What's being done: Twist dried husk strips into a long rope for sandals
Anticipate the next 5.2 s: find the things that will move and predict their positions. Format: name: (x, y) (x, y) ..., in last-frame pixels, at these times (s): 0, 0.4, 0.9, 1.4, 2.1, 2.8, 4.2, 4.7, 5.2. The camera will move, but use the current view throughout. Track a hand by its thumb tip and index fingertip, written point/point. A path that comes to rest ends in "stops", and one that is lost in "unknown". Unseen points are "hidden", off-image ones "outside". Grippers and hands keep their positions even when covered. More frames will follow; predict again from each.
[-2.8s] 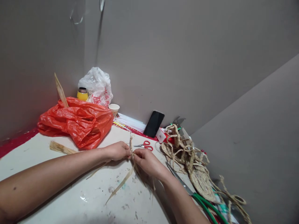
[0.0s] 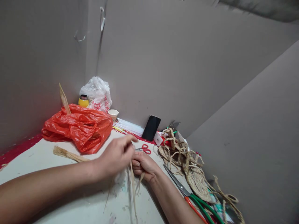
braided husk rope: (131, 163) (129, 155) (129, 156) (128, 157) (128, 155) (127, 156) stops
left hand: (133, 151)/(139, 147) (129, 157)/(128, 164) (130, 158)/(127, 164) (128, 159)/(125, 161) (132, 158)/(128, 160) (126, 163)/(127, 168) (127, 160)/(124, 166) (127, 161)/(123, 165) (130, 161)/(127, 165)
right hand: (128, 156)/(128, 161) (128, 157)/(129, 164) (129, 163)/(135, 168) (126, 165)/(127, 175) (131, 147)/(129, 157) (125, 156)/(128, 164) (125, 163)/(127, 169) (125, 163)/(123, 174) (135, 159)/(136, 169)

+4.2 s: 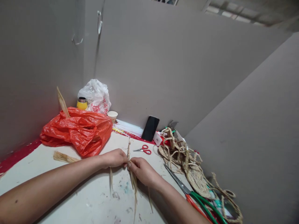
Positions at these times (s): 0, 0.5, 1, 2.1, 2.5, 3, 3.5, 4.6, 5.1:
braided husk rope: (128, 159) (127, 160) (127, 160) (129, 158) (130, 164) (132, 162) (131, 162) (127, 162) (127, 160)
left hand: (129, 161)/(126, 168) (129, 162)/(125, 167) (133, 163)/(129, 167) (132, 171)/(130, 176) (135, 178)/(129, 176) (136, 164)/(129, 170) (133, 165)/(129, 170) stops
right hand: (127, 164)/(129, 170) (127, 164)/(126, 176) (137, 161)/(138, 171) (128, 161)/(131, 171) (129, 168)/(129, 171) (132, 167)/(131, 171) (132, 168)/(131, 175) (134, 156)/(134, 165) (126, 158)/(132, 169)

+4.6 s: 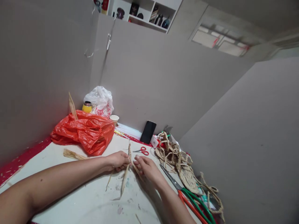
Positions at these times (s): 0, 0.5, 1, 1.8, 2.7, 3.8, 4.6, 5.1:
long wide dried husk strip: hidden hidden hidden hidden (113, 167) (125, 179) (125, 178) (117, 149)
right hand: (136, 154)/(136, 162) (128, 156)/(134, 166) (130, 157)/(134, 166) (130, 160)/(133, 167) (131, 158)/(135, 165) (130, 159)/(136, 165) (129, 160)/(135, 165) (128, 163)/(136, 167)

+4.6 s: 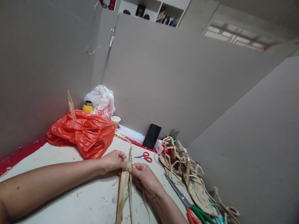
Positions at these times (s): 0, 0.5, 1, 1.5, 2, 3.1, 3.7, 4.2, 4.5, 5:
long wide dried husk strip: (123, 189) (114, 155) (68, 161) (78, 156) stops
left hand: (130, 170)/(126, 164) (123, 132)/(118, 128) (105, 143)/(104, 140) (134, 162)/(131, 168) (133, 161)/(129, 165) (130, 168)/(129, 167) (128, 167)/(128, 170) (128, 167)/(127, 168) (130, 167)/(128, 168) (128, 170)/(126, 170)
right hand: (128, 167)/(135, 174) (127, 171)/(136, 177) (128, 169)/(136, 175) (129, 165)/(136, 173) (130, 166)/(132, 173) (133, 166)/(136, 171) (131, 167)/(134, 173) (130, 167)/(136, 174) (128, 166)/(135, 175) (130, 171)/(132, 181)

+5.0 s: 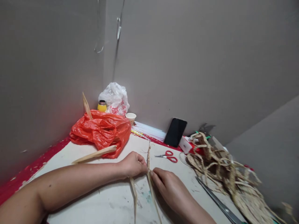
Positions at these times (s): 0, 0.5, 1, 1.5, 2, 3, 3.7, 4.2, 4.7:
left hand: (145, 169)/(143, 169) (145, 168)/(144, 168) (148, 168)/(144, 167) (150, 167)/(146, 166) (151, 165)/(145, 166) (143, 178)/(147, 173) (146, 167)/(146, 176) (147, 171)/(145, 176) (147, 171)/(143, 176)
right hand: (148, 170)/(150, 181) (138, 174)/(138, 186) (138, 182)/(141, 193) (145, 162)/(146, 174) (147, 165)/(153, 173) (144, 168)/(153, 179) (146, 168)/(148, 177) (150, 173)/(152, 183) (142, 183)/(146, 194)

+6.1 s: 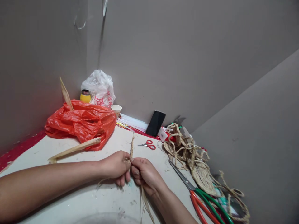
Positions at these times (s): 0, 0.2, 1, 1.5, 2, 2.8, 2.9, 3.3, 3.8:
left hand: (135, 166)/(133, 169) (132, 171)/(133, 170) (128, 158)/(130, 168) (131, 161)/(127, 166) (131, 162)/(127, 166) (134, 163)/(131, 166) (133, 164)/(132, 168) (133, 167)/(132, 170) (111, 138)/(111, 142)
right hand: (129, 157)/(137, 171) (128, 160)/(135, 172) (129, 161)/(130, 168) (131, 163)/(138, 172) (125, 170)/(127, 184) (131, 154)/(131, 164) (131, 152)/(129, 160) (128, 157)/(136, 169) (132, 157)/(138, 166)

